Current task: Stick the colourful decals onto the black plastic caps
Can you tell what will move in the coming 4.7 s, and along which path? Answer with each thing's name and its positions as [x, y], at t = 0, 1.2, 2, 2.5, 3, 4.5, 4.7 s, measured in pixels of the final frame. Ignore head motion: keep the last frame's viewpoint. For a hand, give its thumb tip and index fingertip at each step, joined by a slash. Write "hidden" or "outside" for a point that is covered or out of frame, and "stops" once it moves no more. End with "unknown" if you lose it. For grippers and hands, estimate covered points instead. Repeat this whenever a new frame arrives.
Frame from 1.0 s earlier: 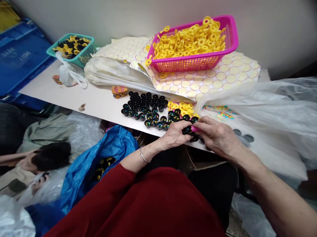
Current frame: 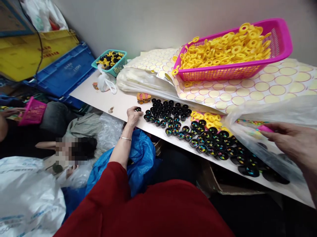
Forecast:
small pink scoop: hidden [250, 118] [285, 113] [284, 129] hidden [256, 135] hidden
large translucent bag of colourful decals: [280, 132] [280, 132] outside outside outside outside outside
black plastic cap: hidden hidden [249, 128] [295, 117] [261, 119] [248, 135] [244, 138]

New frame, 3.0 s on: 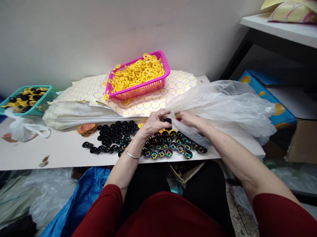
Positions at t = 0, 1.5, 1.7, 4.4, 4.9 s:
small pink scoop: hidden [176, 131] hidden [174, 119] [185, 122]
large translucent bag of colourful decals: [223, 112] [214, 116] stops
black plastic cap: [167, 122] [170, 134] [169, 137] [82, 153] [82, 153]
left hand: [171, 126]/[174, 113] [175, 139]/[178, 132] [174, 142]/[175, 136] [109, 144]/[105, 144] [104, 140]/[100, 137]
right hand: [177, 121]/[177, 123] [175, 131]/[173, 133] [176, 134]/[174, 136] [172, 123]/[176, 119] [183, 124]/[185, 124]

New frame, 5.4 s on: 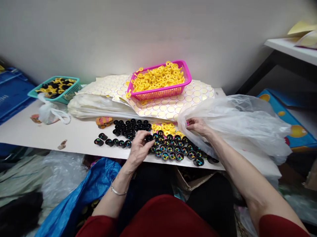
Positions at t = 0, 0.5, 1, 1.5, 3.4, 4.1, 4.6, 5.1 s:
small pink scoop: [189, 122] [212, 147] [198, 133] [189, 125] hidden hidden [187, 127] hidden
black plastic cap: [148, 138] [199, 152] [188, 155] [182, 146] [109, 150] hidden hidden hidden
black plastic cap: hidden hidden hidden hidden hidden hidden [130, 126] [163, 132]
left hand: [153, 140]/[151, 135] [203, 159]/[204, 151] [195, 162]/[192, 154] [187, 151]/[187, 144] [113, 152]/[109, 145] unknown
right hand: [183, 126]/[186, 125] [210, 152]/[210, 148] [201, 131]/[197, 130] [183, 129]/[184, 128] unknown

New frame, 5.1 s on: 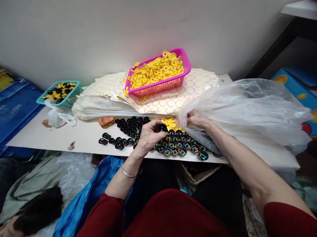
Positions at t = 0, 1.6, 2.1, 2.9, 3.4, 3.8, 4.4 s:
small pink scoop: hidden hidden hidden [209, 122] [201, 111] [229, 113] [222, 121]
large translucent bag of colourful decals: [243, 117] [243, 117] [243, 117] [243, 117] [243, 117] [255, 114] [268, 116]
black plastic cap: [162, 128] [119, 155] [111, 147] hidden hidden hidden hidden
left hand: [168, 132]/[165, 125] [128, 155]/[123, 148] [115, 149]/[111, 144] [125, 119]/[118, 122] [167, 110]/[161, 115] [196, 106]/[196, 108] [190, 109]/[188, 107]

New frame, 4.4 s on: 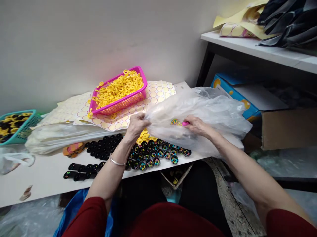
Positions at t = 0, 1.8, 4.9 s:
small pink scoop: [185, 124] [185, 133] hidden
left hand: [152, 122]/[150, 119] [99, 161]/[102, 157] [99, 156]/[91, 160]
right hand: [185, 124]/[184, 126] [178, 139]/[186, 131] unknown

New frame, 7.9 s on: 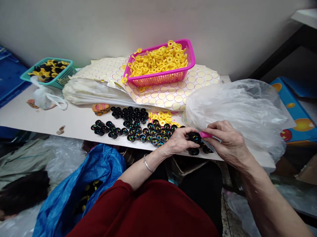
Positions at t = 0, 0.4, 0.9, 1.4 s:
small pink scoop: [205, 134] [209, 120] [200, 120] [207, 120]
black plastic cap: [195, 138] [198, 137] [190, 134] [190, 133]
left hand: [200, 146]/[199, 134] [193, 142]/[199, 139] [191, 141]/[193, 137] [195, 142]/[195, 132]
right hand: [205, 133]/[200, 132] [206, 120]/[206, 120] [200, 119]/[200, 122] [204, 122]/[206, 119]

